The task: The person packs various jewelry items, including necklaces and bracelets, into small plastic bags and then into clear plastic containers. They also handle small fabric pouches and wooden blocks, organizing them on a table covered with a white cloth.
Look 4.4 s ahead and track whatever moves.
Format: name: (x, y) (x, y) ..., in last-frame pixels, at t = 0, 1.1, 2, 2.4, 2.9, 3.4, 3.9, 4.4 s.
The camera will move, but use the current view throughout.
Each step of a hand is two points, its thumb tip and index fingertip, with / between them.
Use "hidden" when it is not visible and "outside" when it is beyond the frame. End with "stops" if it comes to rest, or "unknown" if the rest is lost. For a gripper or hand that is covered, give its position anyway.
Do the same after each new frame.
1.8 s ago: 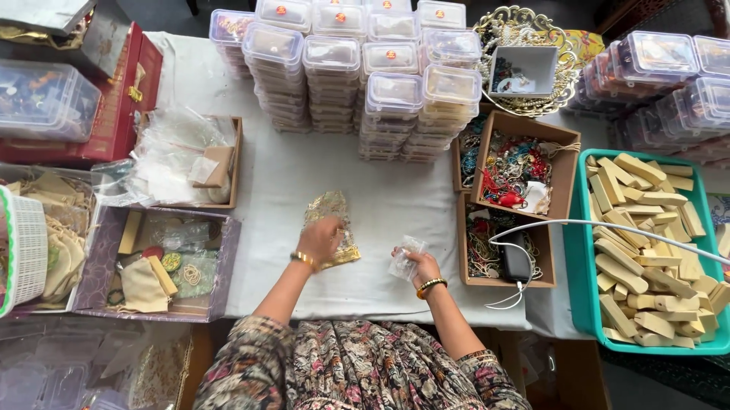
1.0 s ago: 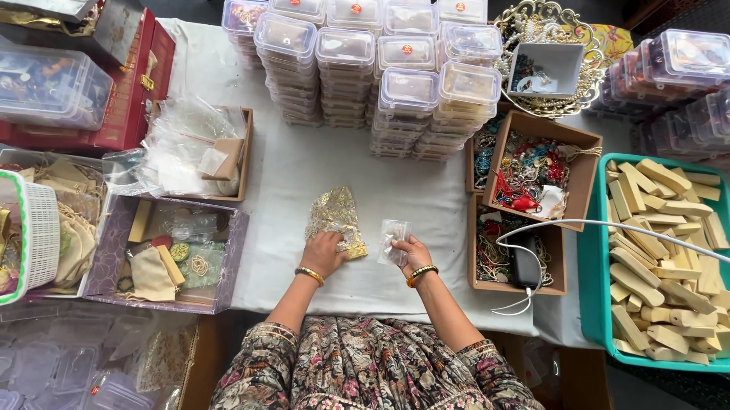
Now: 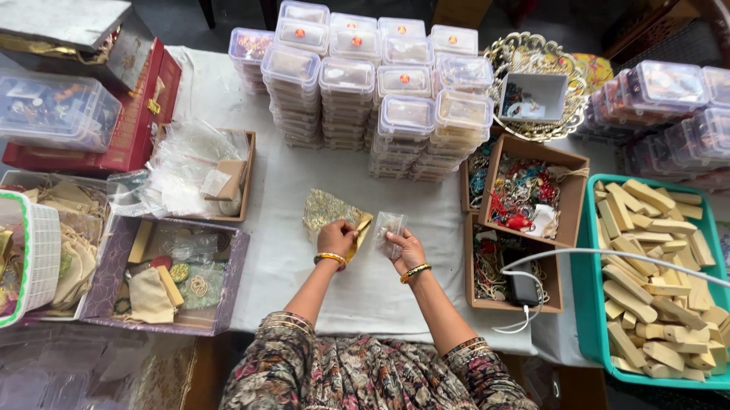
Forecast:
gold patterned fabric pouch: (334, 216) (345, 210) (348, 234) (343, 236) stops
left hand: (356, 230)/(352, 231) (377, 232)/(383, 229) (337, 245)/(320, 236) (331, 246)/(318, 242) (323, 255)/(306, 236) (308, 257)/(317, 251) (307, 256)/(297, 241) (322, 272)/(323, 244)
right hand: (389, 234)/(389, 224) (370, 238)/(363, 231) (380, 229)/(382, 223) (364, 223)/(374, 214) (356, 235)/(373, 216) (349, 271)/(349, 244) (336, 286)/(329, 245) (363, 254)/(357, 248)

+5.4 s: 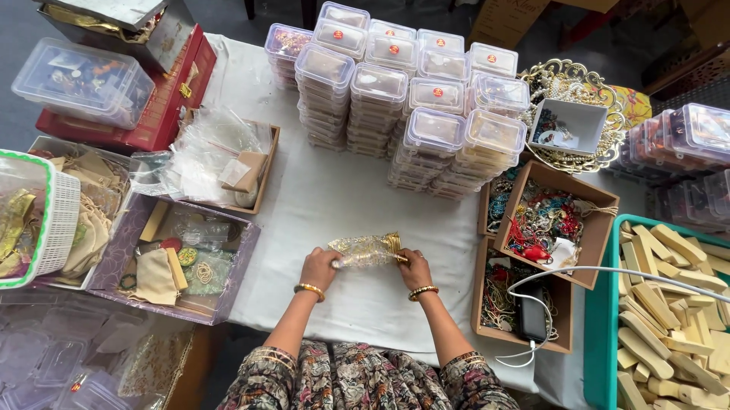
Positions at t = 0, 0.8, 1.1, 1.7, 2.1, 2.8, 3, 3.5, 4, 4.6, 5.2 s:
gold patterned fabric pouch: (365, 251) (368, 242) (390, 216) (400, 219) (365, 225) (343, 231) (341, 238) (345, 235) (348, 242) (350, 249) (363, 265)
left hand: (336, 265)/(340, 258) (349, 254)/(349, 221) (369, 246)/(367, 240) (383, 238)/(397, 213) (355, 219)/(362, 207) (337, 231)/(340, 224) (326, 231)/(332, 233) (346, 237)/(329, 218) (336, 258)/(353, 235) (344, 262)/(345, 236) (302, 226)/(284, 214)
right hand: (399, 263)/(397, 254) (384, 237)/(387, 230) (394, 212)/(392, 196) (416, 193)/(415, 182) (376, 231)/(373, 228) (357, 245)/(348, 239) (356, 246)/(348, 242) (358, 240)/(351, 227) (353, 251)/(347, 242) (352, 254)/(346, 247) (374, 269)/(371, 266)

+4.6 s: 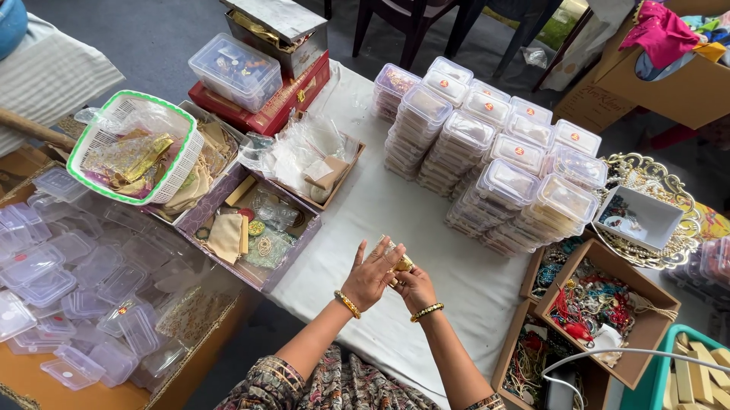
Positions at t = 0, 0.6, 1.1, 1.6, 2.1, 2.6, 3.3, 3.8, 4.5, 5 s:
gold patterned fabric pouch: (399, 263) (403, 285) (406, 281) (404, 262) (383, 267) (396, 264) (425, 277) (423, 278) (428, 288) (437, 282)
small clear plastic container with red sticker: hidden hidden hidden hidden hidden hidden hidden hidden (151, 267) (354, 236)
left hand: (392, 271)/(402, 247) (357, 233)/(344, 218) (339, 292)/(336, 277) (246, 366)/(248, 359) (349, 273)/(359, 260) (328, 240)/(328, 218) (167, 338)/(150, 342) (180, 268)/(174, 254) (153, 275)/(144, 264) (354, 251)/(351, 242)
right hand: (398, 270)/(394, 261) (411, 292)/(409, 288) (413, 288)/(412, 284) (411, 268)/(411, 265) (394, 271)/(390, 266) (401, 270)/(399, 261) (428, 280)/(430, 275) (427, 280)/(429, 277) (431, 292)/(432, 287) (441, 285)/(442, 280)

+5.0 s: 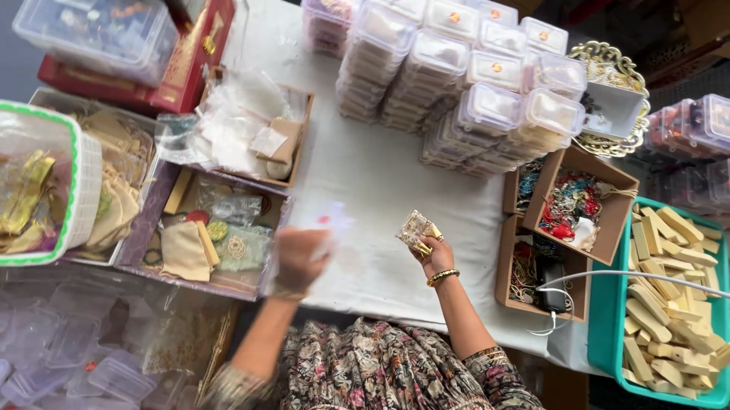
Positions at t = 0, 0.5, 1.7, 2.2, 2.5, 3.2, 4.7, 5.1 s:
gold patterned fabric pouch: (417, 233) (433, 258) (416, 261) (410, 251) (408, 250) (414, 251) (400, 228) (401, 232)
small clear plastic container with red sticker: (326, 224) (392, 237) (411, 239) (397, 230) (400, 232) (392, 223) stops
left hand: (332, 241)/(326, 233) (375, 251)/(393, 212) (396, 245)/(411, 207) (382, 245)/(399, 211) (383, 246)/(407, 216) (380, 215)/(376, 209) (392, 237)/(396, 220) (387, 238)/(392, 230)
right hand: (423, 237)/(422, 230) (438, 262)/(437, 256) (425, 264)/(418, 254) (418, 246)/(408, 237) (414, 246)/(410, 242) (423, 253)/(408, 234) (405, 234)/(408, 218) (405, 236)/(408, 230)

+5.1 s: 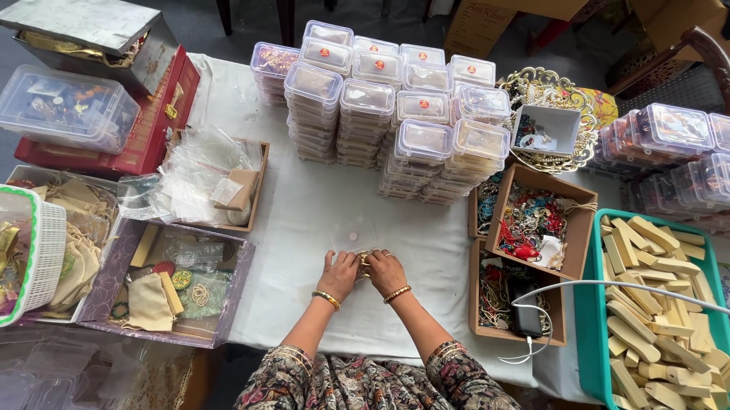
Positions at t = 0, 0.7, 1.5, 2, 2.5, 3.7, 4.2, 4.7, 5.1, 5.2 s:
small clear plastic container with red sticker: (356, 251) (356, 250) (356, 250) (357, 250) (358, 251) (366, 258) (366, 261) stops
left hand: (351, 270)/(356, 261) (354, 269)/(359, 260) (350, 275)/(361, 259) (353, 269)/(360, 256) (353, 272)/(360, 265) (355, 266)/(365, 247) (365, 288)/(369, 265) (365, 278)/(362, 250) (365, 281)/(365, 260) (365, 280)/(364, 260)
right hand: (366, 267)/(368, 261) (372, 266)/(367, 260) (367, 273)/(369, 274) (372, 264)/(368, 255) (380, 273)/(367, 259) (372, 272)/(365, 268) (393, 278)/(393, 259) (372, 272)/(385, 244) (383, 263)/(387, 249) (388, 262)/(392, 257)

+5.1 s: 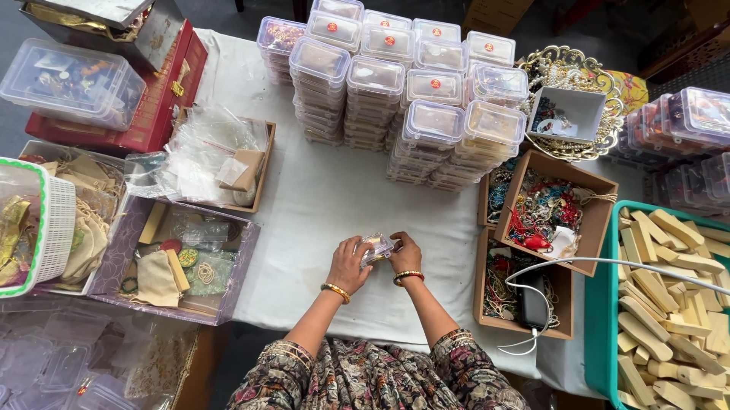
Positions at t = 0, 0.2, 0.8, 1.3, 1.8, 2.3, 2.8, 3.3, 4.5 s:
right hand: (389, 251)/(393, 237) (394, 249)/(398, 245) (390, 271)/(378, 254) (378, 255)/(378, 254) (390, 265)/(384, 255) (388, 260)/(392, 241) (385, 275)/(382, 256) (384, 271)/(379, 252) (389, 253)/(376, 225)

